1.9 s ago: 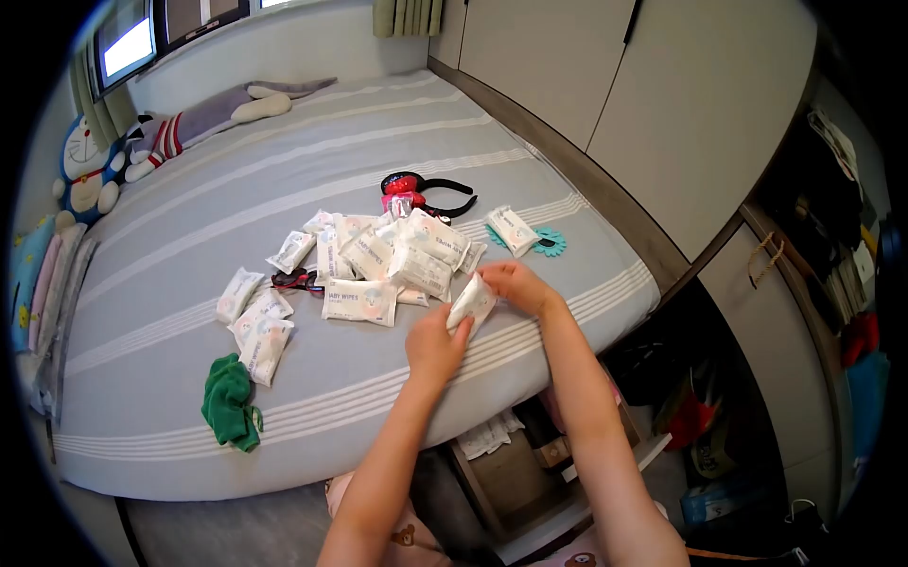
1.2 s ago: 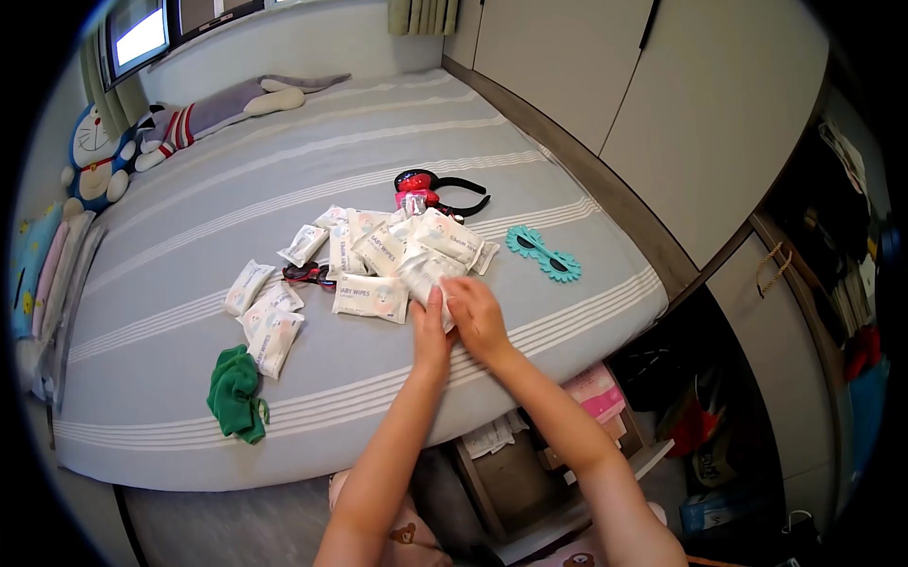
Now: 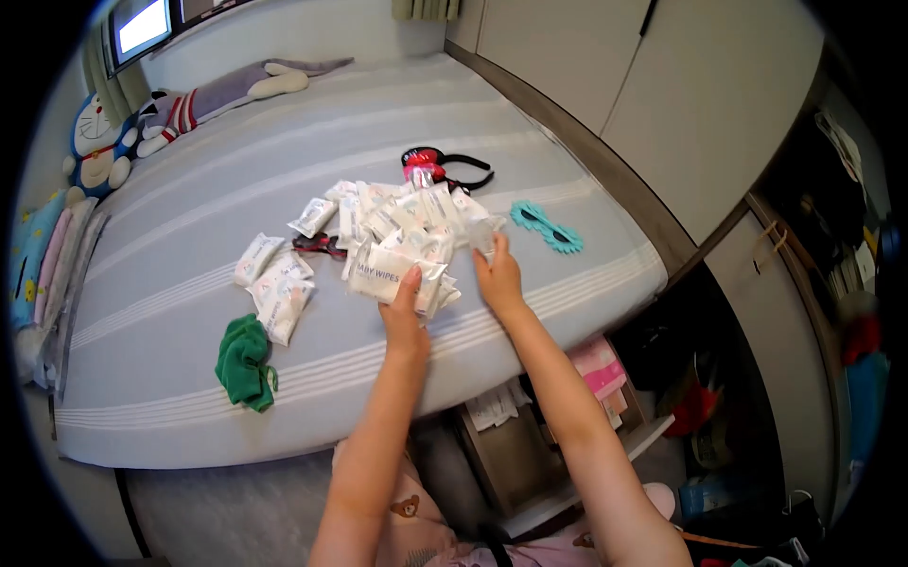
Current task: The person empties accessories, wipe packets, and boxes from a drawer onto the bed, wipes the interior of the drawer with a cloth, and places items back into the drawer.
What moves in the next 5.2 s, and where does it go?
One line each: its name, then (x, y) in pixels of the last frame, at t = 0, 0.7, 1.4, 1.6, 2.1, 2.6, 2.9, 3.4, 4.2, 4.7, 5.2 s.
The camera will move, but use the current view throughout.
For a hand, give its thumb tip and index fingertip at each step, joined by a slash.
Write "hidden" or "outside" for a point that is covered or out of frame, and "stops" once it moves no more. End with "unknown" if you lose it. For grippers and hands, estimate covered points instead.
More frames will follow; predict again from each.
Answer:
stack of white wipe packets: (399, 279) (512, 439) (513, 428) (510, 415) (544, 400) (522, 388) (524, 388) (519, 388) (526, 384) (523, 384) hidden
white wipe packet: (482, 235) (536, 390) (517, 387) hidden hidden hidden hidden hidden hidden hidden hidden
left hand: (417, 268)/(406, 253) (521, 449)/(515, 439) (523, 434)/(518, 428) (524, 422)/(517, 409) (540, 416)/(516, 399) (511, 426)/(508, 416) (520, 427)/(522, 411) (517, 420)/(516, 398) (530, 427)/(532, 401) (525, 430)/(532, 412) (374, 340)/(384, 330)
right hand: (478, 253)/(489, 238) (539, 398)/(542, 396) (525, 390)/(521, 386) (532, 404)/(522, 395) (541, 402)/(542, 391) (526, 389)/(537, 383) (548, 379)/(548, 379) (522, 396)/(528, 392) (541, 398)/(541, 387) (558, 388)/(554, 381) (450, 326)/(451, 309)

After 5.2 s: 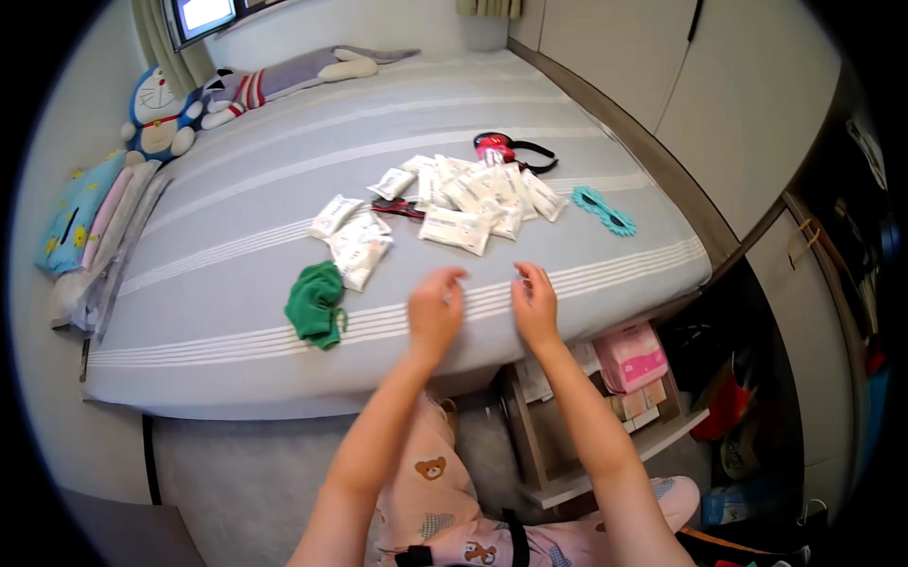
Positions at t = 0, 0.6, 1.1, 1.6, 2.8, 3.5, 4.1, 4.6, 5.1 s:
bunch of white wipe packets: (362, 259) (399, 265) (399, 264) (412, 272) (415, 277) (572, 409) (557, 410) (554, 401) (540, 402)
small white wipe packet: (505, 220) (505, 220) (505, 220) (505, 220) (477, 227) (619, 365) (592, 356) stops
left hand: (451, 284)/(461, 276) (405, 271)/(381, 269) (406, 264)/(379, 251) (404, 264)/(409, 254) (408, 265)/(416, 255) (588, 402)/(582, 391) (567, 397)/(559, 396) (554, 387)/(552, 387) (542, 397)/(532, 389)
right hand: (518, 282)/(520, 267) (471, 244)/(492, 220) (474, 247)/(478, 244) (451, 267)/(448, 260) (487, 244)/(494, 224) (627, 373)/(631, 364) (589, 369)/(591, 361) (563, 403)/(566, 395) (579, 396)/(572, 392)

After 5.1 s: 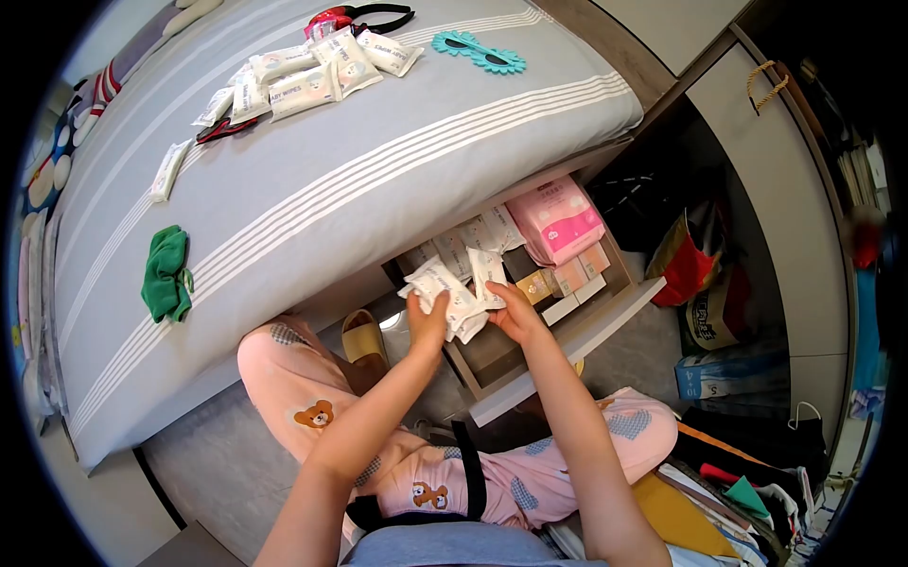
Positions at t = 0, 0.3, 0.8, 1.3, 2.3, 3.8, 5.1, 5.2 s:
bunch of white wipe packets: (445, 298) (405, 305) (426, 295) (423, 298) (423, 295) (452, 263) stops
left hand: (443, 293)/(430, 284) (395, 300)/(388, 296) (418, 292)/(408, 285) (429, 302)/(412, 288) (436, 303)/(423, 286) (461, 309)/(466, 291) (282, 154)/(278, 132) (265, 133)/(249, 113)
right hand: (490, 282)/(483, 277) (451, 276)/(450, 275) (442, 290)/(443, 291) (469, 272)/(468, 270) (473, 287)/(468, 281) (516, 239)/(521, 237) (393, 126)/(408, 88) (373, 105)/(389, 64)

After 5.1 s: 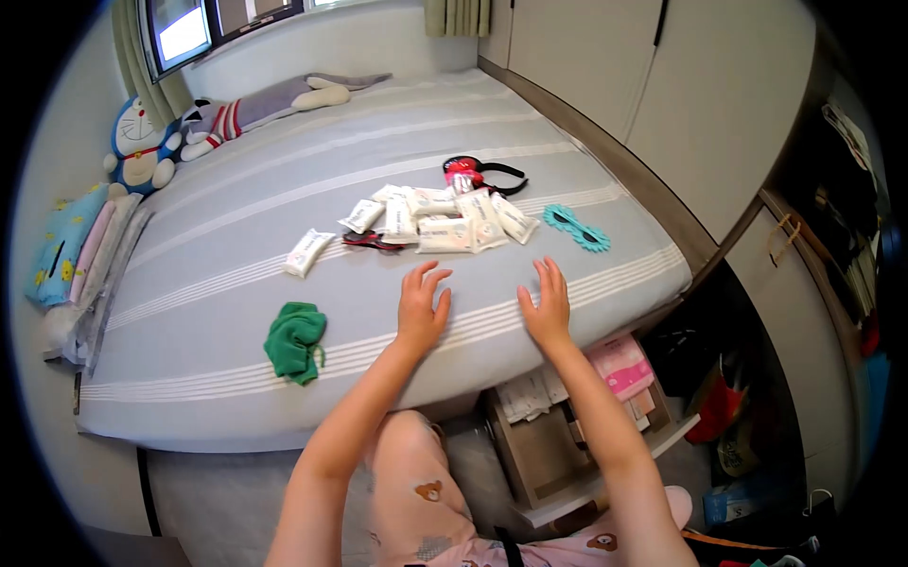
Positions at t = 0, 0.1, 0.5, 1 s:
pile of white wipe packets: (453, 221) (453, 221) (448, 220) (460, 254)
left hand: (446, 290)/(447, 273) (434, 268)/(426, 249) (418, 191)/(394, 171) (457, 232)/(441, 217)
right hand: (524, 289)/(538, 262) (508, 267)/(525, 237) (486, 236)/(506, 207) (477, 238)/(497, 208)

